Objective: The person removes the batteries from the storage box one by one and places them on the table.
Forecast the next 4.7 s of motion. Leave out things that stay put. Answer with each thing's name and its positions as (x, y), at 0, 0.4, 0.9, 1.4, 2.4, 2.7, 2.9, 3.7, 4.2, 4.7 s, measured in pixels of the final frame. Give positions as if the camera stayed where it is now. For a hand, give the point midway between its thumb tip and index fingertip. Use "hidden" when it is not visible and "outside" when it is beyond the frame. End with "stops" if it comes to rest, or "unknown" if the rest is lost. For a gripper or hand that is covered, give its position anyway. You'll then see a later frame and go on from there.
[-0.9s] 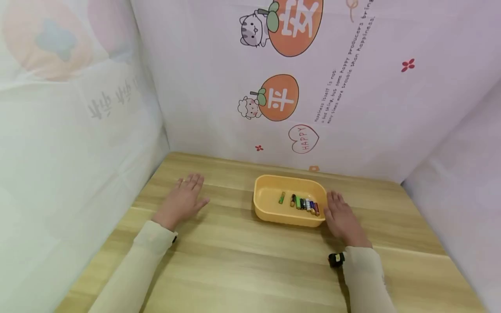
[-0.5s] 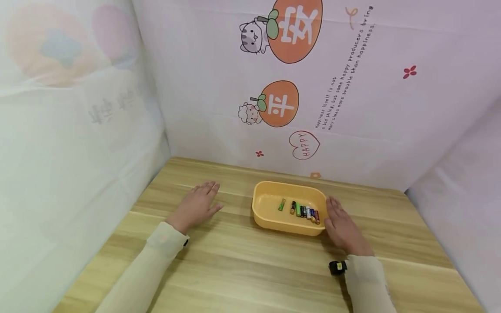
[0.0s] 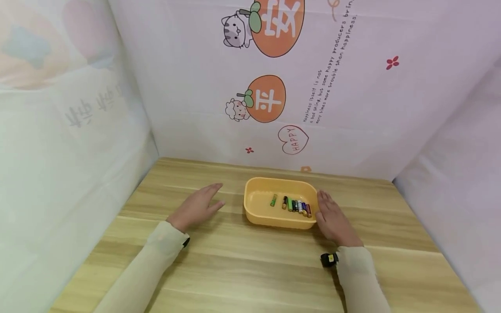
left hand: (228, 193) (240, 190) (256, 191) (265, 192) (274, 190) (275, 188) (277, 188) (277, 194) (277, 201) (275, 197)

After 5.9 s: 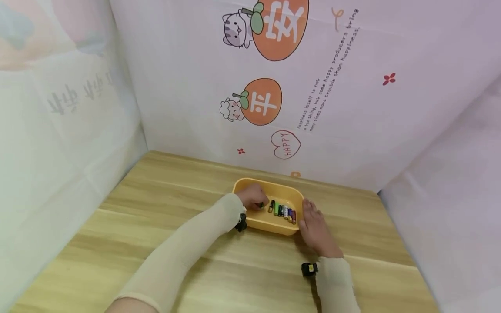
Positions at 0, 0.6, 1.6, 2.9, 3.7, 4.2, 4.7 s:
slim green battery: (261, 204) (266, 200) (263, 194) (247, 191) (231, 188) (222, 190) (217, 192)
left hand: (266, 201) (273, 197) (269, 192) (253, 190) (236, 187) (227, 188) (222, 190)

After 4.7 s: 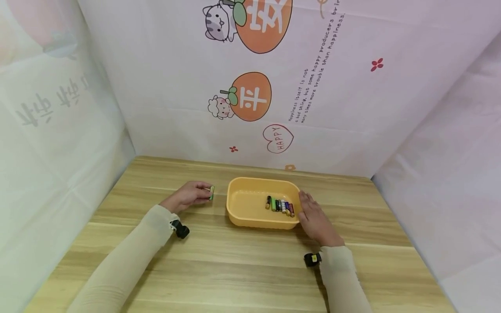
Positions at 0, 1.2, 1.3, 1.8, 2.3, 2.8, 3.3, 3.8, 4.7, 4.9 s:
left hand: (216, 191) (213, 195) (213, 196) (212, 195) (212, 194) (212, 194) (211, 195) (214, 183) (230, 177) (235, 178)

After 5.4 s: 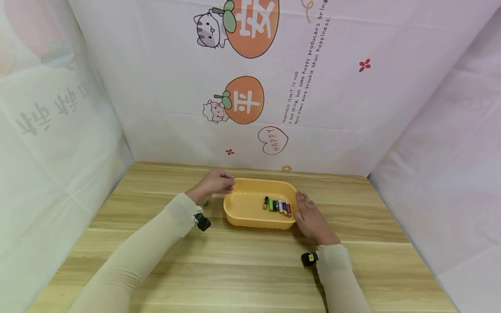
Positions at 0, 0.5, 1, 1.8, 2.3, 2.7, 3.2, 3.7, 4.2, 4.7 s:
left hand: (240, 181) (245, 182) (251, 185) (258, 188) (267, 193) (269, 196) (272, 200) (272, 201) (274, 204) (272, 208)

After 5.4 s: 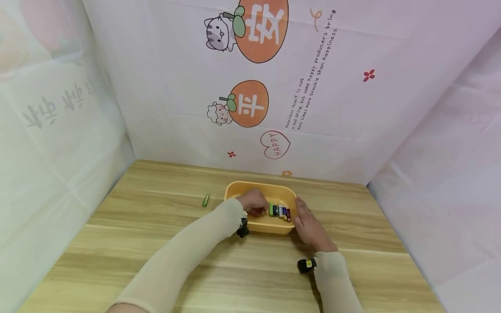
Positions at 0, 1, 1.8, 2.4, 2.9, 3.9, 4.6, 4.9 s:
black and copper battery: (265, 210) (268, 200) (254, 195) (243, 192) (230, 189) (205, 192) (199, 194) (200, 195)
left hand: (271, 209) (274, 201) (260, 194) (250, 190) (236, 186) (211, 190) (205, 192) (206, 193)

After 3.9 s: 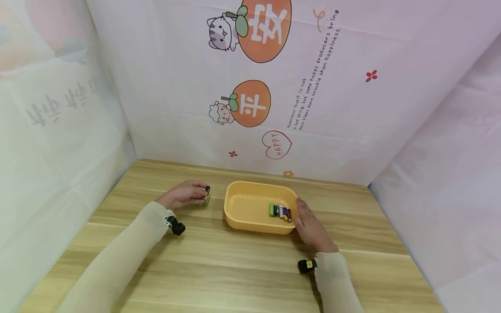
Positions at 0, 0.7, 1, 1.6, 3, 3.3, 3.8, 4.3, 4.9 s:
left hand: (212, 190) (207, 191) (207, 193) (209, 194) (207, 196) (206, 193) (216, 183) (226, 178) (244, 178)

